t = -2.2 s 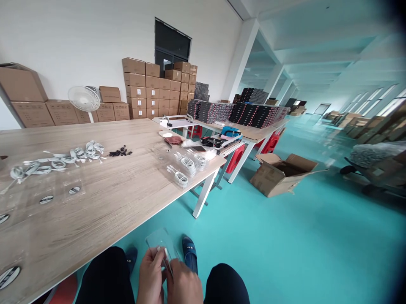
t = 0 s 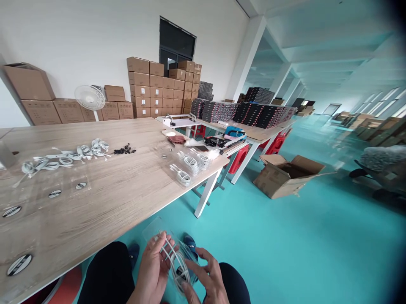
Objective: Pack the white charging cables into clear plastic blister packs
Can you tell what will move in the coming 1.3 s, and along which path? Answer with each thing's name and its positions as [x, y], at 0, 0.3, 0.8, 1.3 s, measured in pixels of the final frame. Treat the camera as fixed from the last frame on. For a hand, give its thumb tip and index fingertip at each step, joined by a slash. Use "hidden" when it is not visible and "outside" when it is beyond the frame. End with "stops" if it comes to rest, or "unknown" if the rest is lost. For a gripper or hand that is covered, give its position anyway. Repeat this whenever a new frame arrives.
clear plastic blister pack: [170, 258] [171, 258] [172, 262] [174, 269]
coiled white charging cable: [176, 263] [176, 263] [177, 267] [177, 280]
left hand: [165, 232]/[163, 234] [168, 232]/[164, 234] [168, 234]/[166, 235] [180, 246]/[175, 252]
right hand: [185, 280]/[184, 262] [190, 274]/[186, 253] [188, 267]/[188, 248] [179, 270]/[176, 255]

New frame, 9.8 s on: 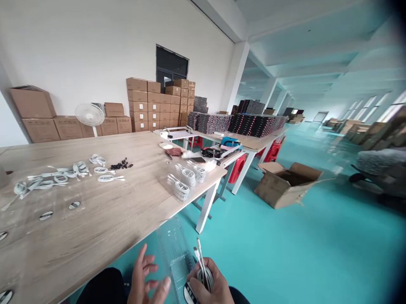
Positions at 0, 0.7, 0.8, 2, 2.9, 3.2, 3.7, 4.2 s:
coiled white charging cable: [204, 274] [193, 295] [192, 299] outside [180, 297] [180, 298] outside [174, 295]
clear plastic blister pack: [178, 262] [179, 287] [177, 287] [168, 291] [170, 284] [172, 284] [171, 288] [166, 285]
right hand: [186, 272]/[193, 271] [184, 287]/outside [181, 287]/outside [173, 297]/[175, 303] [180, 280]/[178, 286] [182, 275]/[180, 286] [187, 288]/[183, 296] [186, 301]/[180, 284]

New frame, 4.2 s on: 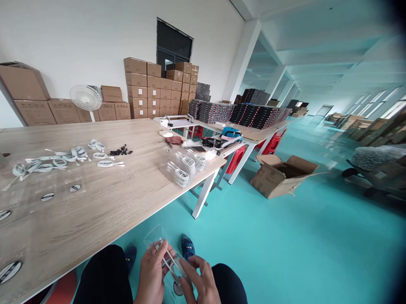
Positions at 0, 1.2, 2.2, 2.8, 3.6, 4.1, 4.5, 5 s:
coiled white charging cable: [174, 270] [175, 290] [178, 288] [182, 280] [179, 288] [178, 286] [180, 290] [177, 291]
clear plastic blister pack: [166, 262] [173, 274] [177, 273] [181, 269] [180, 275] [179, 282] [182, 284] [179, 269]
left hand: [171, 238]/[167, 246] [182, 250]/[177, 261] [181, 252]/[175, 243] [184, 267]/[182, 243] [185, 289]/[186, 246] outside/[190, 259] unknown
right hand: [185, 276]/[179, 262] [175, 275]/[173, 272] [181, 265]/[182, 249] [189, 255]/[192, 236] [190, 267]/[182, 273] [183, 283]/outside [188, 289]/outside [185, 256]/[186, 266]

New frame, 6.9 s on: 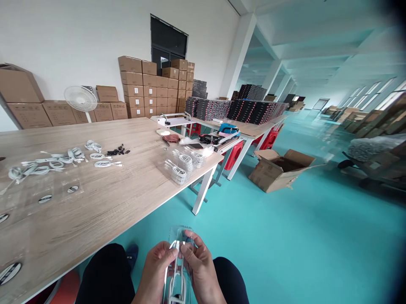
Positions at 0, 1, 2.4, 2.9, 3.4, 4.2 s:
coiled white charging cable: [177, 279] [169, 258] [169, 284] [171, 291] [172, 290] [174, 284]
clear plastic blister pack: [178, 267] [167, 252] [170, 270] [174, 276] [176, 269] [176, 269]
left hand: [179, 244]/[174, 256] [157, 225]/[156, 231] [175, 270]/[174, 237] [179, 302]/[178, 246] [182, 268]/[173, 236] [181, 268]/[185, 252]
right hand: [183, 242]/[184, 232] [176, 268]/[171, 254] [175, 273]/[171, 252] [185, 270]/[187, 287] [184, 267]/[190, 280] [182, 246]/[179, 253]

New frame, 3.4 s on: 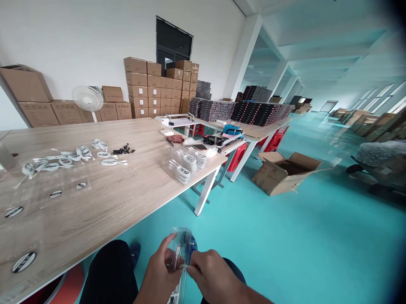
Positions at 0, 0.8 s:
left hand: [186, 265]/[177, 234] [185, 265]/[189, 250]
right hand: [188, 264]/[194, 277] [186, 244]/[183, 250]

